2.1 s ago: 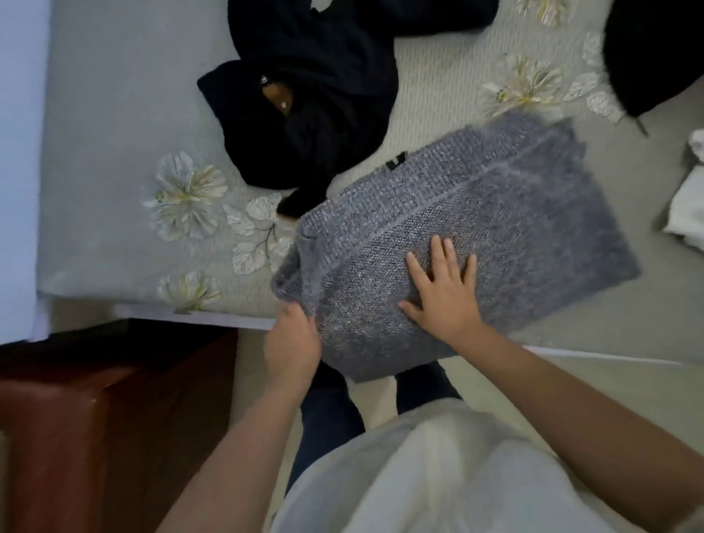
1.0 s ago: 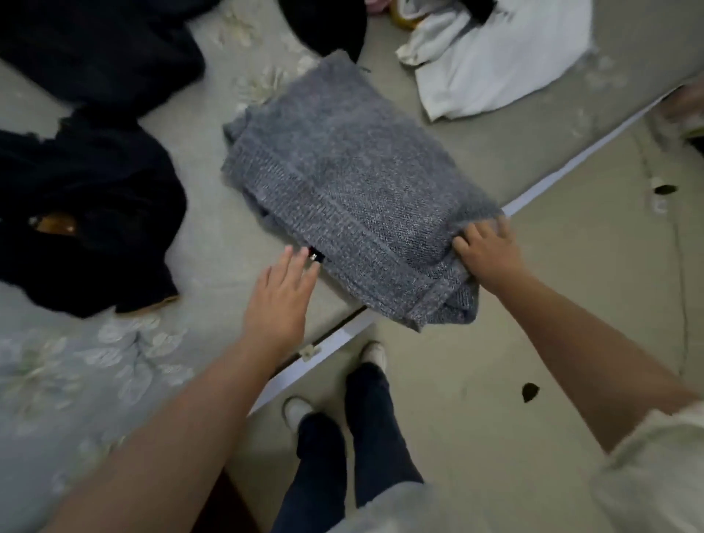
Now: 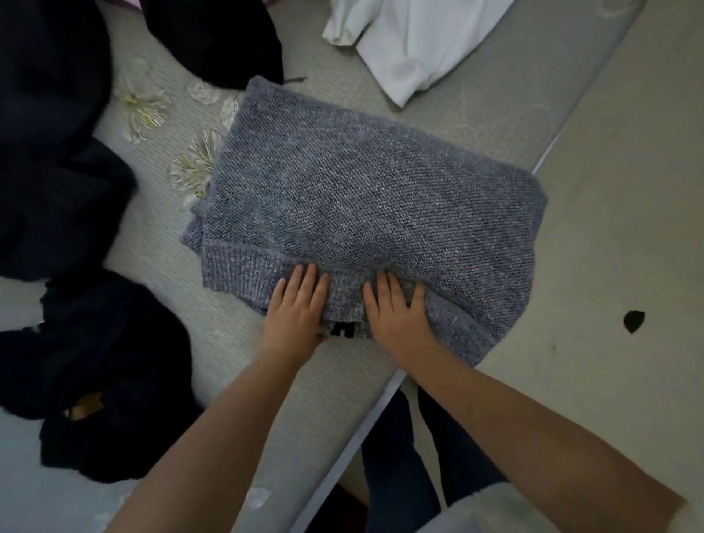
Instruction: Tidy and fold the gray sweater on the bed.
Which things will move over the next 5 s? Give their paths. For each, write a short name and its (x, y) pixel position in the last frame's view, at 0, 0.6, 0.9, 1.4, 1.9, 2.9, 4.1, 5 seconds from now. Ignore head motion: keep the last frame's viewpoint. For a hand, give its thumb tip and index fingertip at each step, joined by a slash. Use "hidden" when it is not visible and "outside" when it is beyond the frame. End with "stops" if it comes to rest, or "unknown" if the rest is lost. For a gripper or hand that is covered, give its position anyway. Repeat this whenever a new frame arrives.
gray knit sweater: (368, 220) (373, 214) (384, 216) (643, 25) hidden hidden outside outside
left hand: (329, 323)/(322, 263) (327, 282)/(340, 243) (327, 268)/(346, 221) outside unknown
right hand: (371, 328)/(373, 293) (393, 318)/(394, 265) (419, 301)/(414, 252) outside unknown

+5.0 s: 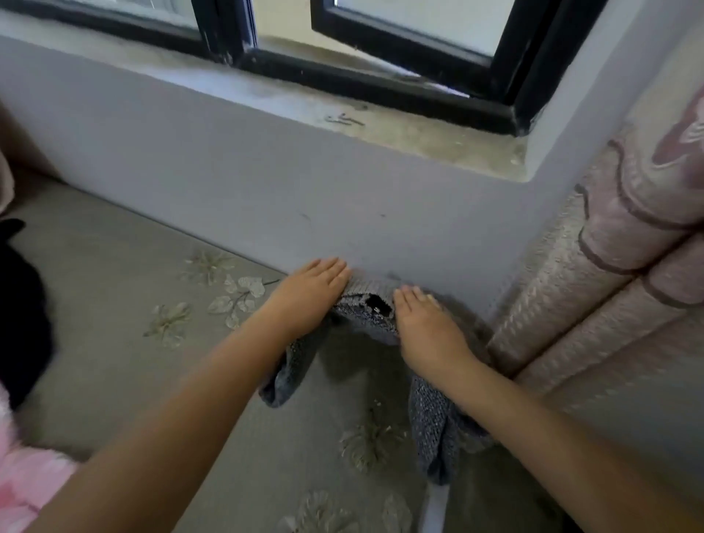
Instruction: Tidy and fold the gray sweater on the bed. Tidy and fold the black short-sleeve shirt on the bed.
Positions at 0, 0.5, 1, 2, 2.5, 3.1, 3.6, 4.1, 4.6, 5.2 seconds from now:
gray knit sweater: (368, 324) (341, 348) (360, 354) outside stops
black short-sleeve shirt with logo: (22, 319) (22, 319) (22, 319) (22, 319) (22, 319) outside outside outside outside outside
left hand: (324, 285)/(351, 253) (291, 409)/(291, 372) (376, 432)/(331, 434) outside outside outside outside outside outside outside
right hand: (412, 322)/(396, 276) (360, 477)/(365, 415) (414, 409)/(431, 392) (356, 502)/(330, 477) outside outside outside outside outside outside

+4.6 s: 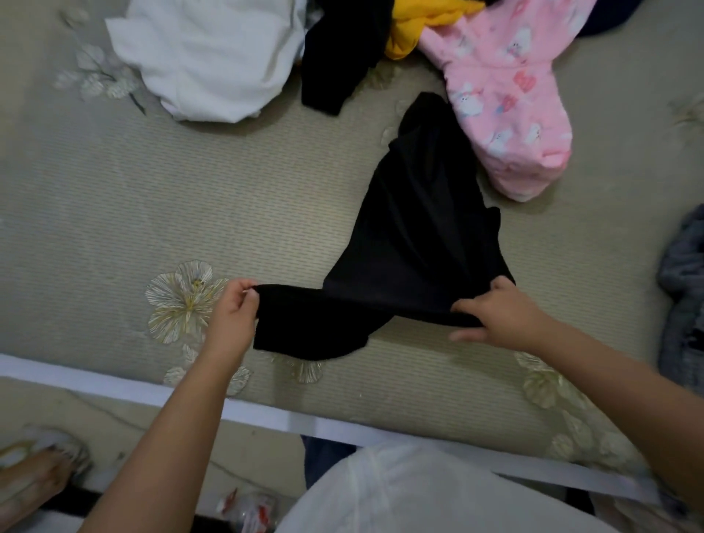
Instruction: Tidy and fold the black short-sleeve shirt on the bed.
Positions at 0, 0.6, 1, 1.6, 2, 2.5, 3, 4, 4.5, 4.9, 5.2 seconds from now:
black short-sleeve shirt with logo: (407, 253) (417, 278) (418, 277) (465, 264) (445, 251) (457, 272) (456, 255) (441, 287) (445, 289) hidden hidden
left hand: (251, 289)/(263, 287) (302, 312)/(285, 300) (301, 331)/(297, 325) (377, 218)/(354, 198) (403, 310)/(386, 309) (368, 304)/(370, 313) (391, 334)/(385, 339) (307, 301)/(318, 297) unknown
right hand: (442, 328)/(442, 301) (476, 276)/(487, 250) (492, 285)/(489, 272) (628, 306)/(630, 308) (457, 263)/(460, 217) (553, 278)/(531, 272) (502, 246)/(488, 226) (515, 234)/(506, 224) outside unknown

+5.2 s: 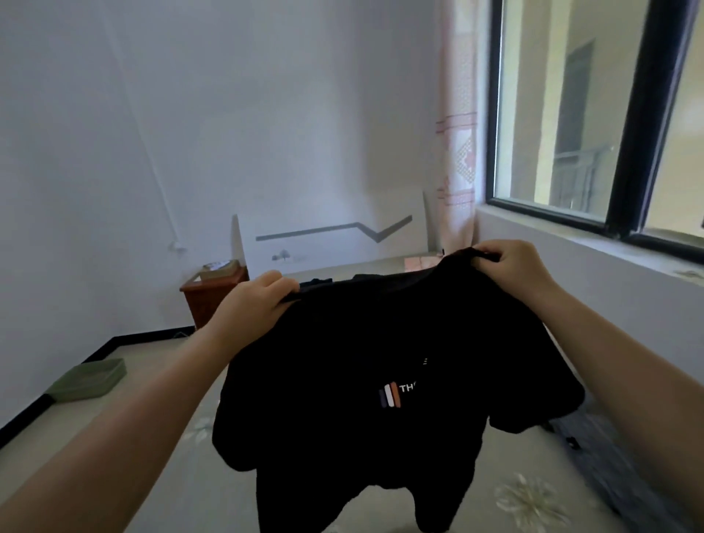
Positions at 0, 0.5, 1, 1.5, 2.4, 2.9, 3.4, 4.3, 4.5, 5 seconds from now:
black short-sleeve shirt with logo: (391, 385) (408, 418) (406, 384) (364, 423) (313, 466) (314, 479) (314, 482) (325, 492) (315, 484) (311, 477)
left hand: (303, 295)/(302, 291) (308, 307)/(298, 298) (284, 283)/(291, 291) (281, 304)/(280, 307) (255, 424)/(253, 422) (271, 440)/(264, 450) (260, 443)/(259, 443) (240, 484)/(241, 489) (217, 482)/(217, 486) (226, 470)/(232, 474)
right hand: (469, 258)/(461, 254) (496, 257)/(500, 266) (466, 255)/(461, 258) (408, 307)/(402, 315) (352, 392)/(355, 392) (343, 411)/(354, 416) (369, 412)/(376, 412) (299, 495)/(303, 474) (295, 481)/(304, 474) (292, 479)/(302, 472)

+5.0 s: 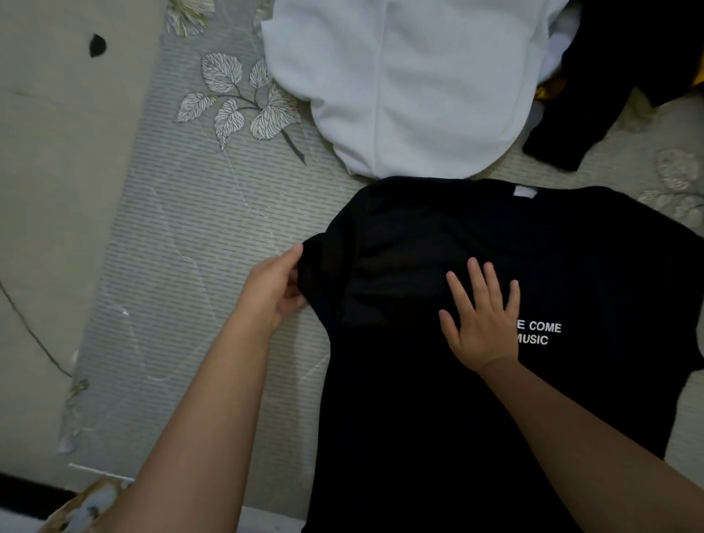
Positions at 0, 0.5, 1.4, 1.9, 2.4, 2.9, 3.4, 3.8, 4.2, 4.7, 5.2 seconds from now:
black short-sleeve shirt with logo: (506, 368) (507, 365) (495, 367) (519, 380) (511, 383) (474, 377) (467, 370) (479, 360) (489, 369) (552, 395) (601, 366)
left hand: (303, 244)/(315, 255) (292, 243)/(290, 245) (295, 221)/(287, 233) (368, 306)/(348, 262) (357, 359)/(352, 331) (348, 306)/(341, 313) (326, 311)/(303, 307) (487, 332)/(485, 293) (517, 339)/(506, 295) (554, 335)/(540, 293) (703, 262)/outside
right hand: (441, 310)/(451, 282) (442, 310)/(451, 282) (439, 310)/(451, 282) (445, 307)/(451, 284) (448, 261)/(443, 253) (372, 195)/(361, 167) (402, 221)/(397, 189) (676, 347)/(688, 331) (676, 346)/(675, 355) outside (683, 357)/(678, 360)

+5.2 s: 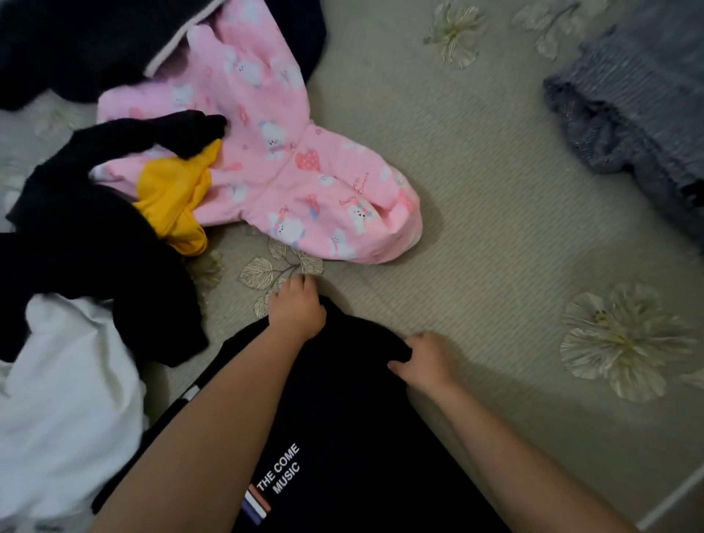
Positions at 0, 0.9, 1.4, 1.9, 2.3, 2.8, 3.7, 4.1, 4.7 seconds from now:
black short-sleeve shirt with logo: (324, 451) (318, 491) (317, 527) (314, 524) (309, 516) (307, 501) (301, 524) outside outside
left hand: (320, 303)/(306, 279) (284, 303)/(293, 297) (239, 363)/(254, 351) (279, 402)/(274, 392) (276, 350)/(262, 340) (289, 308)/(279, 301) outside outside outside
right hand: (385, 358)/(403, 347) (398, 351)/(407, 348) (398, 493)/(375, 476) (404, 425)/(380, 406) (411, 418)/(388, 404) (400, 426)/(385, 391) outside/(488, 480) outside outside

